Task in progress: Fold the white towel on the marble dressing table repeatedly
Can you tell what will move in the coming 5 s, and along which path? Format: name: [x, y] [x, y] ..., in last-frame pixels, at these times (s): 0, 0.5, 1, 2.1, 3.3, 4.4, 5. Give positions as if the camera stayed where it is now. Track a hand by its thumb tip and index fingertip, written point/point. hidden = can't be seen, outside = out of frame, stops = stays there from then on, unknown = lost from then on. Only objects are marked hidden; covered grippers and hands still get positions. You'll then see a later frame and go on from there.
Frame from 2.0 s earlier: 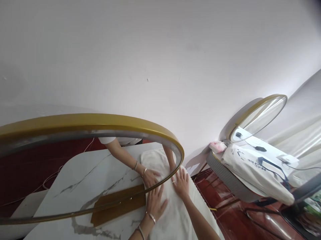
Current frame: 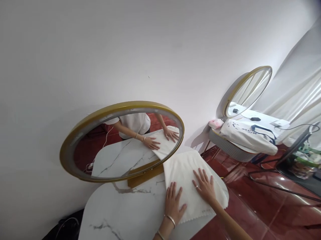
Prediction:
white towel: [192, 187] [178, 201] [149, 211] [149, 210] [129, 225] outside [111, 215]
left hand: [183, 206]/[181, 189] [167, 192]/[164, 180] [135, 207]/[133, 196] [134, 205]/[129, 194] [116, 213]/[115, 206] outside [101, 216]/[97, 207]
right hand: [194, 181]/[193, 171] [177, 197]/[177, 185] [153, 209]/[152, 195] outside [132, 214]/[129, 198] outside [112, 219]/[111, 205]

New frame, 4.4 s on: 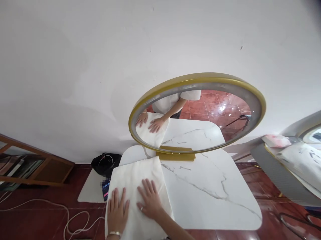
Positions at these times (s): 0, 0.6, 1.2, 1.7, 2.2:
white towel: [136, 199] [138, 168] [145, 203] [184, 197] [255, 128]
left hand: [126, 201]/[125, 188] [132, 165]/[129, 157] [137, 214]/[132, 202] [181, 187]/[178, 188] [283, 63]/[266, 56]
right hand: [139, 201]/[137, 188] [139, 172]/[140, 162] outside/[149, 217] [183, 217]/[179, 199] [245, 138]/[276, 121]

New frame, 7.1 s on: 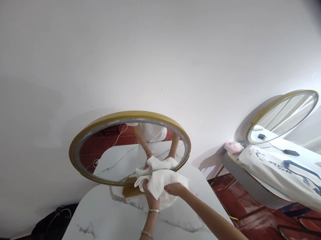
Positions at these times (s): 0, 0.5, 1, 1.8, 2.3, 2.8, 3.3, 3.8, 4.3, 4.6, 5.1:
white towel: [163, 183] [176, 146] [176, 188] outside [196, 230] [195, 225] [193, 202] [197, 221] [196, 200] [197, 211] [195, 200]
left hand: [156, 184]/[149, 176] [172, 142]/[173, 141] [165, 202]/[167, 202] outside [168, 192]/[166, 200] [174, 198]/[175, 187] [181, 179]/[175, 172] [183, 197]/[178, 183] [181, 176]/[180, 169] [193, 222]/[186, 200] [192, 209]/[185, 190]

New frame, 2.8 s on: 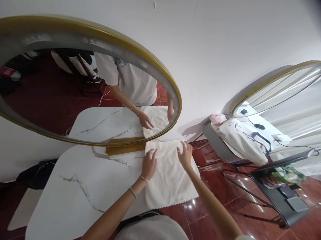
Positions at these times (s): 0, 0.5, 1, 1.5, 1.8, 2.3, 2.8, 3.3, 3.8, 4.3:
white towel: [170, 173] [171, 159] [171, 171] [173, 157] [173, 164] [173, 157] [171, 176] [168, 179] [169, 177] [162, 177]
left hand: [155, 156]/[157, 148] [164, 142]/[159, 136] [163, 155]/[160, 145] [163, 139]/[164, 134] [168, 172]/[165, 158] [169, 163]/[166, 150] [166, 198]/[169, 183] [150, 152]/[152, 151] [147, 153]/[151, 152] [150, 156]/[149, 146]
right hand: [179, 147]/[180, 141] [167, 139]/[170, 133] [174, 159]/[176, 150] [169, 136]/[171, 130] [175, 153]/[177, 145] [179, 154]/[181, 146] [175, 180]/[178, 168] [174, 180]/[178, 168] [173, 180]/[177, 168] [164, 168]/[167, 156]

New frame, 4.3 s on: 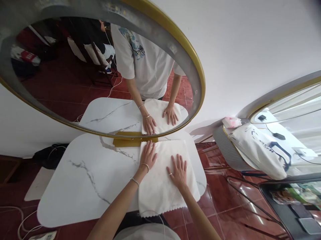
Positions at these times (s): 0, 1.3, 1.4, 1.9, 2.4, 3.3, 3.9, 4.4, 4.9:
white towel: [167, 177] [121, 177] [121, 178] [148, 177] [102, 180] [97, 163] [88, 185] [74, 190] [113, 188]
left hand: [156, 153]/[156, 143] [118, 161]/[118, 151] [116, 172]/[116, 160] [149, 194]/[148, 174] [105, 194]/[105, 178] [94, 146]/[93, 137] [83, 170]/[84, 159] [62, 188]/[57, 176] [102, 183]/[98, 172]
right hand: [169, 167]/[173, 156] [121, 162]/[124, 148] [121, 162]/[123, 149] [149, 160]/[149, 149] [108, 165]/[106, 152] [100, 143]/[105, 136] [87, 200]/[86, 181] [63, 222]/[61, 193] [106, 216]/[107, 189]

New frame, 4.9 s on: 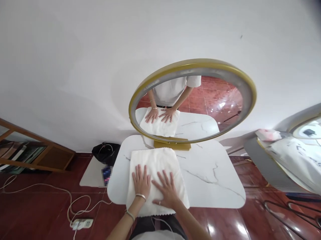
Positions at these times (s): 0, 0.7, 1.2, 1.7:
white towel: [156, 181] [180, 182] [220, 143] [205, 95]
left hand: [147, 176]/[145, 165] [167, 158]/[166, 158] [230, 113]/[220, 119] [189, 57]/[202, 50]
right hand: [153, 203]/[152, 181] [178, 196]/[177, 191] [208, 153]/[230, 142] [210, 72]/[222, 57]

